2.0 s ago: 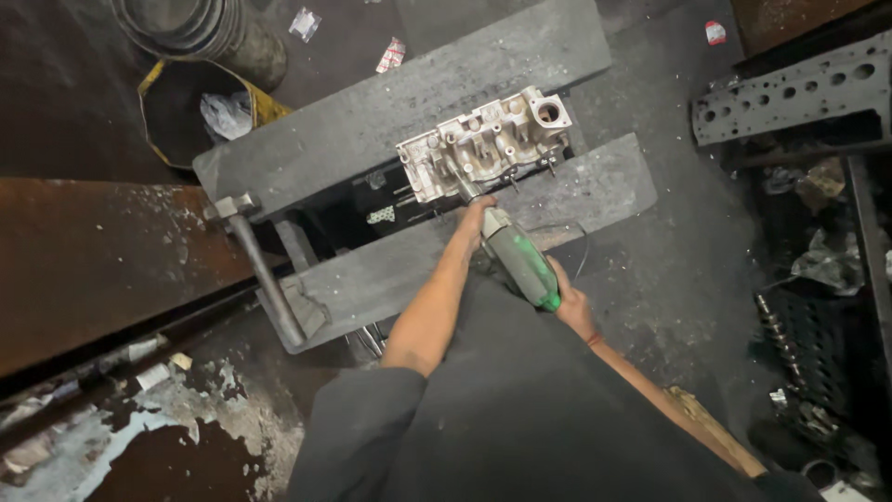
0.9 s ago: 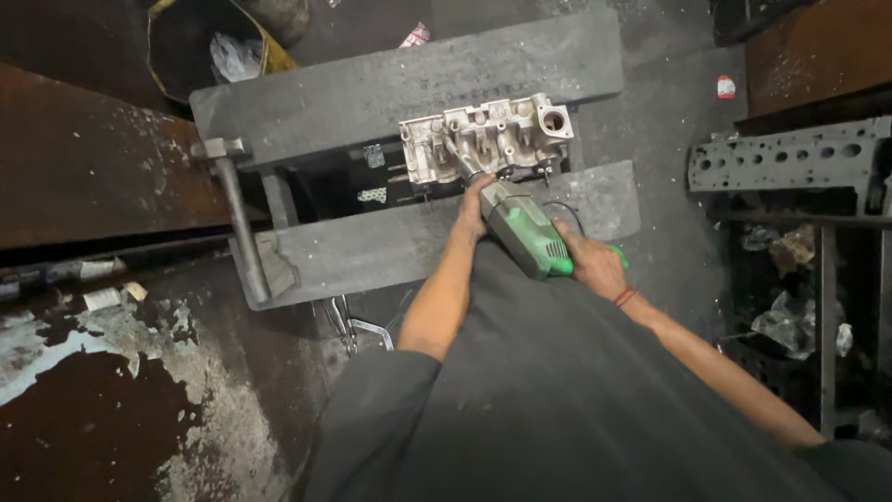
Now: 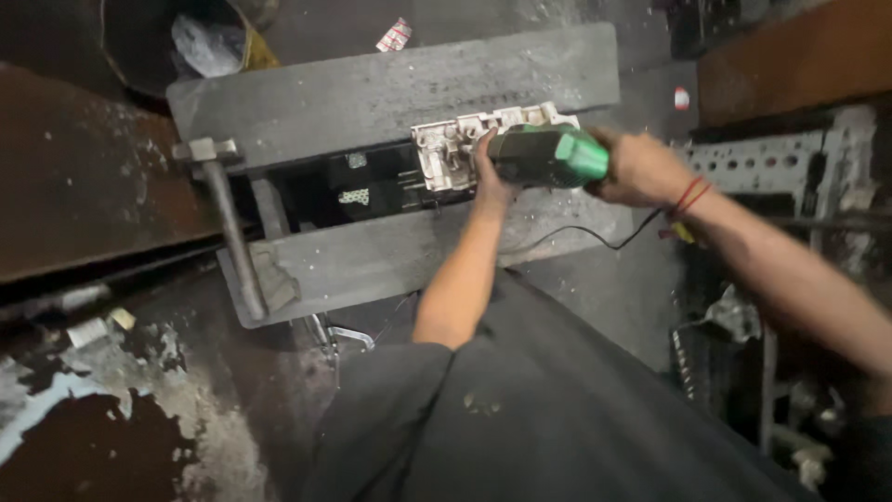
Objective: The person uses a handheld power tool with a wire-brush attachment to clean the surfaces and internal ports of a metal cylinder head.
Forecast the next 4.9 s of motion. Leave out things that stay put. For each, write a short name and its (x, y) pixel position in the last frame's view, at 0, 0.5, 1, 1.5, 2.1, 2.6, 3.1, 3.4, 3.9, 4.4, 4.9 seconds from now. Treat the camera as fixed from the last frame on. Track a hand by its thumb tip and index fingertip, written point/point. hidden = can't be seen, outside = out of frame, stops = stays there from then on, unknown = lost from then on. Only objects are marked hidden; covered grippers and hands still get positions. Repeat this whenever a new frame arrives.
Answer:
green and gray power drill with wire brush: (541, 156) (553, 110) (556, 105) (533, 241) (528, 261) (536, 264) (535, 264) (503, 278) (482, 286) (484, 271) (492, 266)
left hand: (491, 138)/(513, 135) (503, 109)/(528, 89) (500, 109)/(528, 86) (502, 185)/(517, 194) (506, 192)/(514, 205) (518, 205)/(521, 214) (511, 203)/(515, 214) (494, 210)/(498, 223) (481, 224)/(480, 229) (482, 209)/(468, 210) (483, 202)/(475, 205)
right hand: (591, 187)/(586, 135) (606, 122)/(592, 79) (612, 116)/(604, 85) (578, 269)/(561, 220) (552, 306)/(566, 254) (564, 315)/(574, 266) (560, 308)/(571, 263) (531, 318)/(542, 274) (502, 335)/(516, 289) (493, 308)/(520, 273) (502, 302)/(527, 266)

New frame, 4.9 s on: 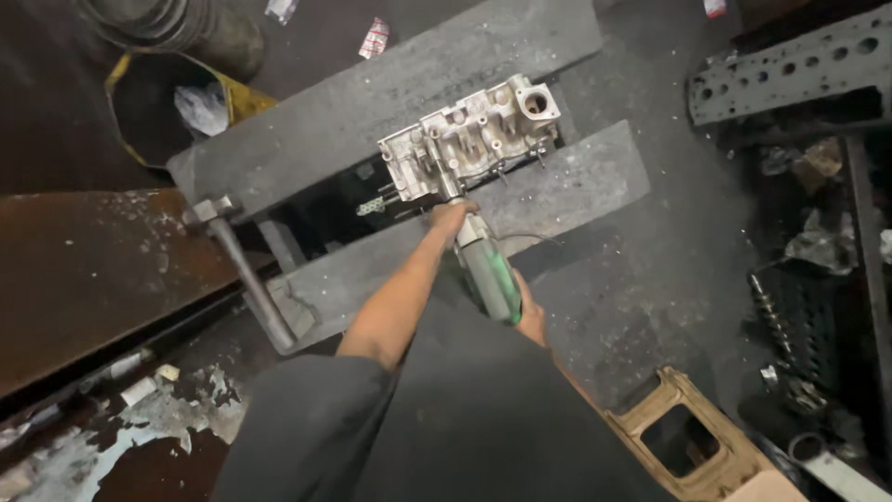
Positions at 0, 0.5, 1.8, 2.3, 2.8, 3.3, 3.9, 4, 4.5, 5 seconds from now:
green and gray power drill with wire brush: (485, 268) (511, 258) (567, 210) (558, 227) (564, 219) (581, 224) (534, 240) (536, 241) (490, 208) (448, 181)
left hand: (472, 202)/(467, 206) (484, 203)/(490, 205) (504, 173)/(521, 172) (502, 187)/(518, 183) (510, 178)/(526, 175) (526, 171)/(538, 172) (497, 193)/(505, 196) (493, 193)/(504, 198) (475, 150)/(459, 146) (433, 125)/(394, 116)
right hand: (492, 305)/(515, 265) (529, 307)/(540, 266) (640, 237)/(595, 183) (625, 256)/(586, 206) (629, 259)/(598, 204) (625, 279)/(625, 217) (586, 285)/(574, 228) (590, 285)/(575, 227) (530, 258)/(521, 201) (482, 211)/(471, 163)

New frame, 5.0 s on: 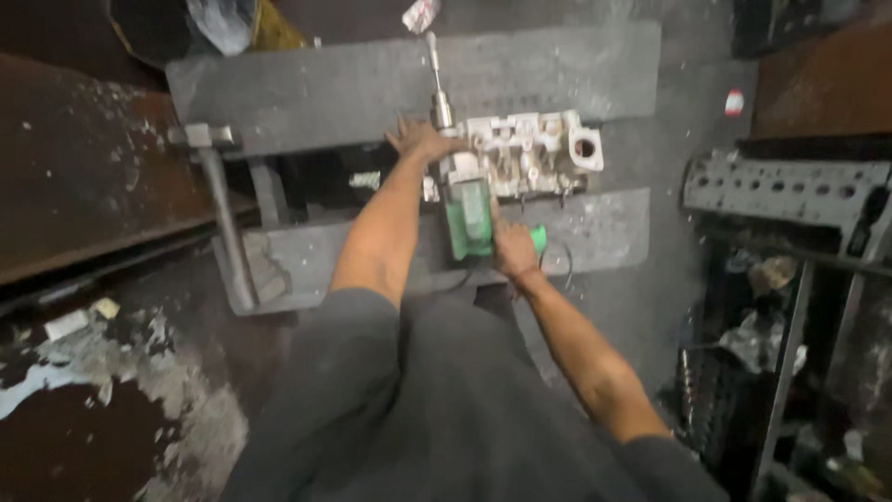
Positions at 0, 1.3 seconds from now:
green and gray power drill with wire brush: (467, 204) (478, 311)
left hand: (469, 144)/(427, 119) (448, 236)/(455, 243)
right hand: (492, 242)/(498, 195) (504, 379)/(526, 310)

